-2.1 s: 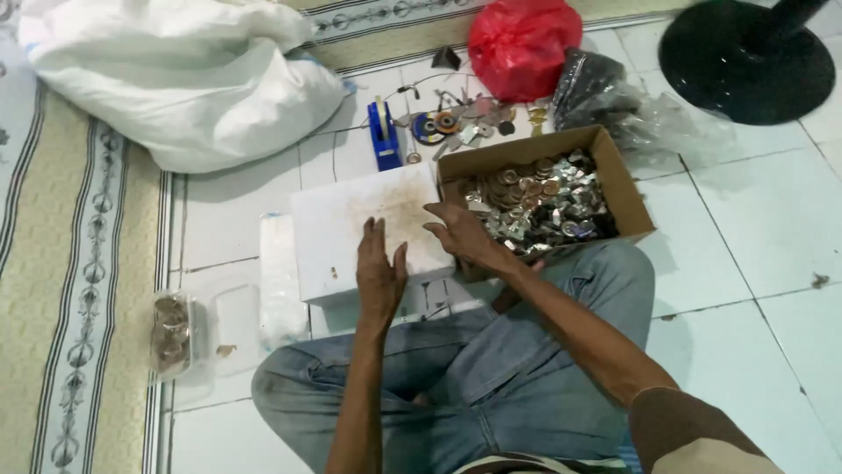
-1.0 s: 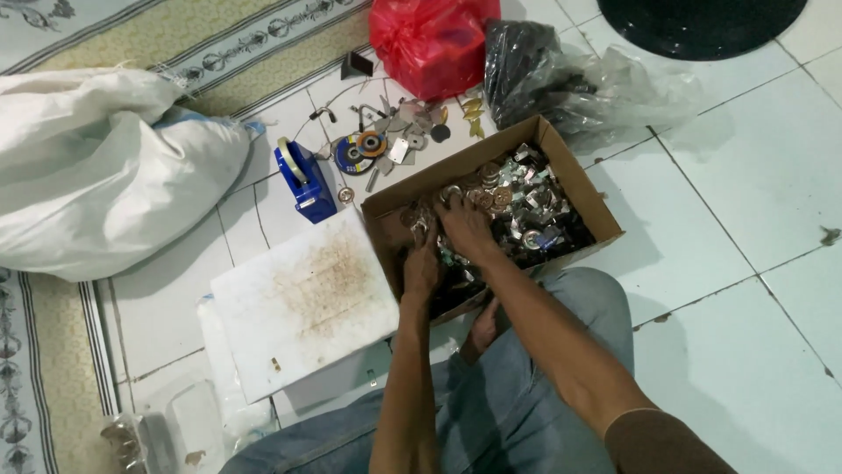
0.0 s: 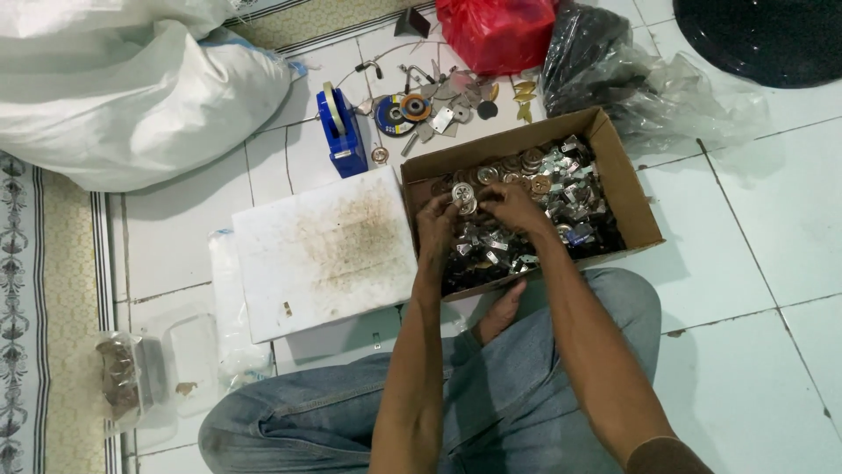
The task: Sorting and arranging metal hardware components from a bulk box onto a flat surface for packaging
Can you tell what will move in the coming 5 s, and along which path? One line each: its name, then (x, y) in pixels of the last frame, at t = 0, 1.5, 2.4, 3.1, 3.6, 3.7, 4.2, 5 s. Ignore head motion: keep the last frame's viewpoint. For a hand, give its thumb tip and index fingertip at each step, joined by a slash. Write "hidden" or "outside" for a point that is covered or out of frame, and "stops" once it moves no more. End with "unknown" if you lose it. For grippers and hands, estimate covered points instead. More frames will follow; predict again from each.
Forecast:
silver metal disc: (462, 194) (462, 204) (354, 222) stops
shiny metal disc: (468, 205) (481, 197) (365, 216) stops
left hand: (460, 201)/(455, 196) (463, 201)/(454, 198) (344, 237)/(329, 221) (436, 227)/(441, 211) (478, 249)/(467, 240) (475, 249)/(469, 238) (454, 226)/(460, 221) (449, 227)/(453, 222)
right hand: (484, 212)/(479, 201) (486, 192)/(489, 182) (357, 242)/(361, 221) (498, 202)/(492, 191) (501, 212)/(497, 201) (502, 212)/(501, 204) (463, 231)/(459, 227) (501, 206)/(500, 197)

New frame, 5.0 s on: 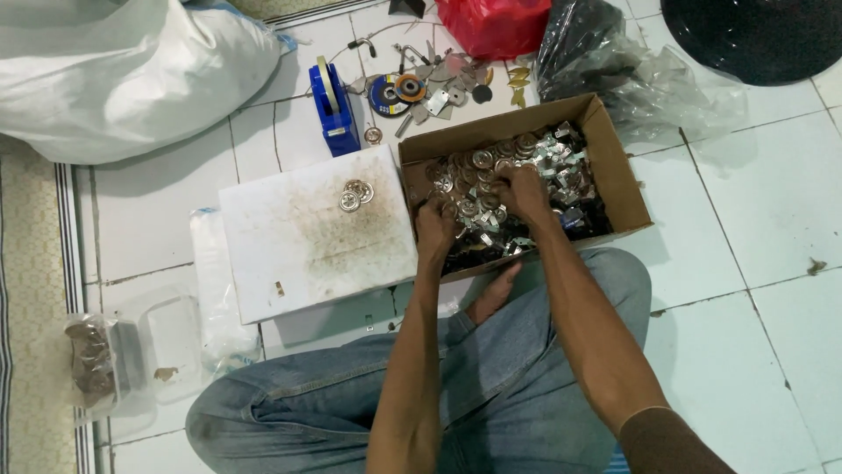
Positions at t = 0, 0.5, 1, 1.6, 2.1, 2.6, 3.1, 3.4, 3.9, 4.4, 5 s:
copper-brown metal disc: hidden hidden (459, 200) (455, 197) (361, 201) stops
copper metal disc: hidden hidden hidden hidden hidden hidden hidden (454, 221) (456, 214) (449, 208) (440, 209)
silver metal disc: hidden hidden hidden hidden hidden hidden hidden hidden hidden (480, 189) (460, 205)
left hand: (448, 209)/(451, 205) (443, 210)/(444, 207) (445, 201)/(455, 199) (453, 212)/(447, 205) (344, 227)/(333, 210) (413, 211)/(413, 197) (453, 237)/(454, 223) (451, 223)/(450, 214) (460, 216)/(451, 213) (451, 210)/(446, 203) (447, 208)/(444, 201)
right hand: (497, 191)/(496, 182) (486, 209)/(484, 201) (466, 194)/(466, 188) (467, 198)/(465, 189) (363, 219)/(360, 201) (488, 203)/(484, 197) (498, 205)/(504, 205) (466, 218)/(462, 212) (470, 207)/(469, 203) (487, 188)/(487, 183) (468, 205)/(471, 196)

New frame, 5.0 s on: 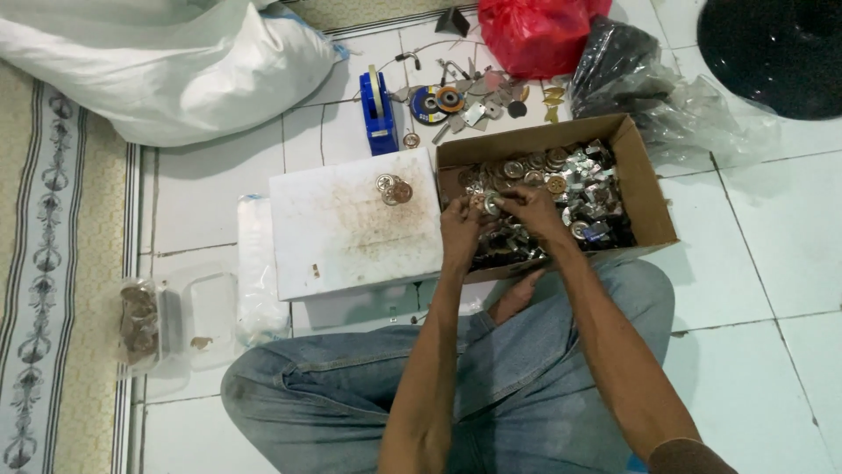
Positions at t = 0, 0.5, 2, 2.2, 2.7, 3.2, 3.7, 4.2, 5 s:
copper metal disc: (474, 204) (411, 210) (388, 179) stops
silver metal disc: (492, 203) (427, 202) (410, 172) stops
left hand: (481, 203)/(478, 197) (408, 211)/(406, 212) (477, 230)/(475, 215) (491, 225)/(476, 199) (480, 202)/(474, 198) (473, 201)/(462, 191) (480, 200)/(477, 197) (467, 192)/(465, 192) (470, 195)/(466, 194)
right hand: (500, 203)/(503, 195) (420, 203)/(428, 196) (491, 214)/(484, 207) (500, 205)/(498, 200) (502, 201)/(501, 195) (513, 194)/(515, 204) (493, 204)/(499, 212) (499, 196)/(494, 198) (497, 196)/(494, 187)

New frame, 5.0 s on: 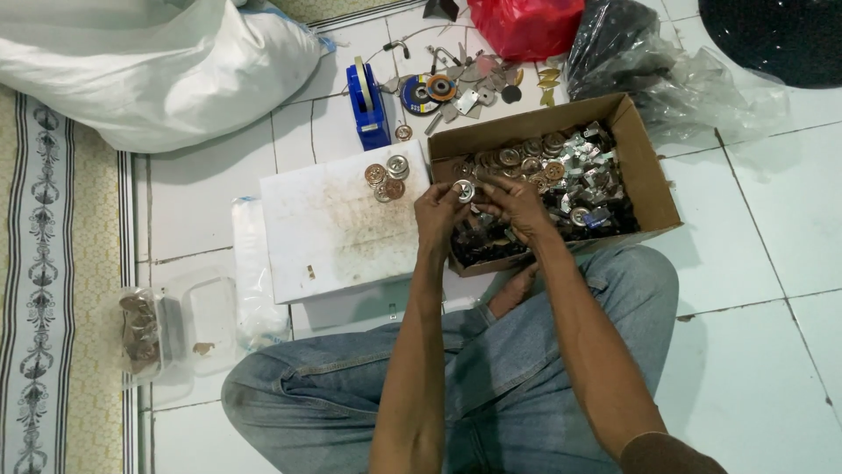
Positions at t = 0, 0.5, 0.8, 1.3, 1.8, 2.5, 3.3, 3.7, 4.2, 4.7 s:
silver metal disc: (463, 191) (464, 192) (461, 195) (395, 194) stops
silver metal disc: (484, 192) (485, 191) (485, 187) (467, 193) (467, 188) (479, 190) (396, 197) (399, 192) (403, 185) (403, 185)
left hand: (457, 187)/(454, 186) (459, 188)/(455, 186) (457, 187)/(454, 183) (391, 193)/(381, 183) (453, 186)/(451, 184) (486, 197)/(476, 179) (387, 220)/(373, 195) (422, 204)/(416, 183) (476, 222)/(477, 211) (471, 221)/(474, 212)
right hand: (485, 186)/(482, 177) (493, 180)/(486, 182) (494, 181)/(488, 185) (472, 191)/(469, 191) (482, 188)/(483, 183) (493, 187)/(488, 185) (393, 195)/(410, 193) (488, 189)/(481, 182) (524, 186)/(529, 172) (503, 185)/(499, 179)

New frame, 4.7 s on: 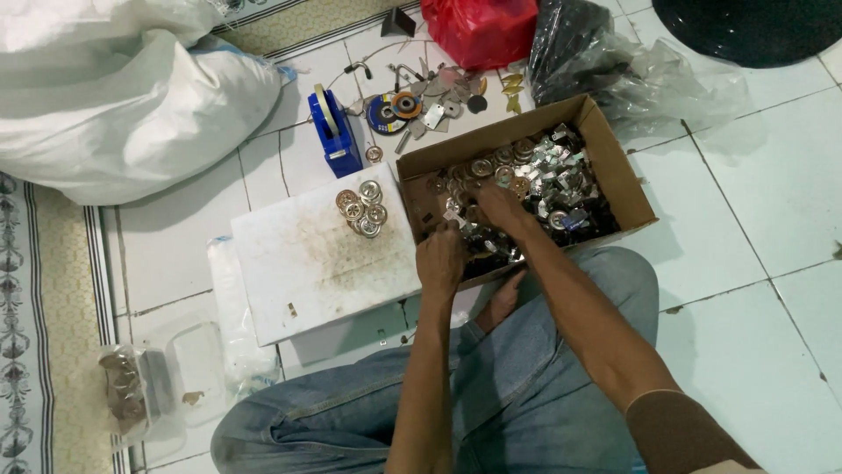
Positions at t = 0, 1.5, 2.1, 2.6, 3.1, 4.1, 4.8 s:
pair of bronze metal discs: hidden (462, 213) (457, 209) (397, 227) (366, 237) (366, 206) (366, 206)
left hand: (450, 242)/(452, 233) (467, 227)/(451, 228) (451, 212)/(444, 212) (381, 230)/(370, 238) (347, 254)/(329, 243) (443, 248)/(444, 230) (444, 246)/(443, 231)
right hand: (479, 200)/(475, 195) (476, 211)/(472, 201) (468, 206)/(469, 198) (401, 225)/(409, 218) (374, 245)/(379, 230) (525, 188)/(526, 182) (512, 192)/(510, 182)

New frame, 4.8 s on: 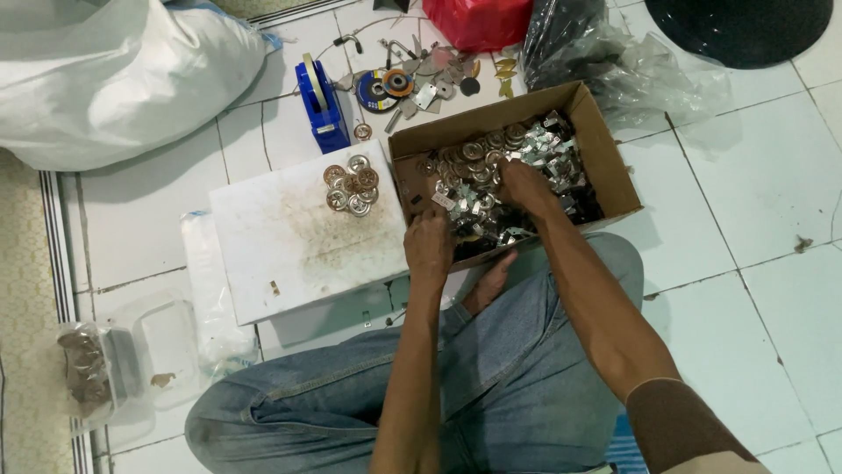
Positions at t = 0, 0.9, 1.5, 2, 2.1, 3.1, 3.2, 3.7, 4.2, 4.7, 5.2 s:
bronze metal disc: hidden (458, 202) (460, 202) (457, 201) (458, 200) (453, 199) (451, 199) (451, 204) (449, 203) (408, 223) (328, 207)
bronze metal disc: hidden (485, 184) (486, 183) (483, 180) (483, 179) (481, 179) (480, 179) (467, 198) (470, 195) (431, 216) (356, 208)
left hand: (440, 228)/(440, 212) (456, 206)/(453, 200) (460, 207)/(458, 203) (461, 202)/(455, 194) (460, 202)/(454, 196) (450, 203)/(454, 193) (449, 207)/(452, 188) (449, 203)/(444, 187) (463, 207)/(443, 188) (421, 219)/(398, 207) (336, 218)/(314, 202)
right hand: (507, 179)/(505, 169) (482, 184)/(486, 170) (488, 179)/(492, 169) (487, 174)/(489, 164) (488, 171)/(492, 162) (485, 170)/(489, 163) (486, 170)/(490, 164) (468, 193)/(469, 185) (476, 189)/(478, 184) (437, 226)/(437, 207) (364, 216)/(372, 195)

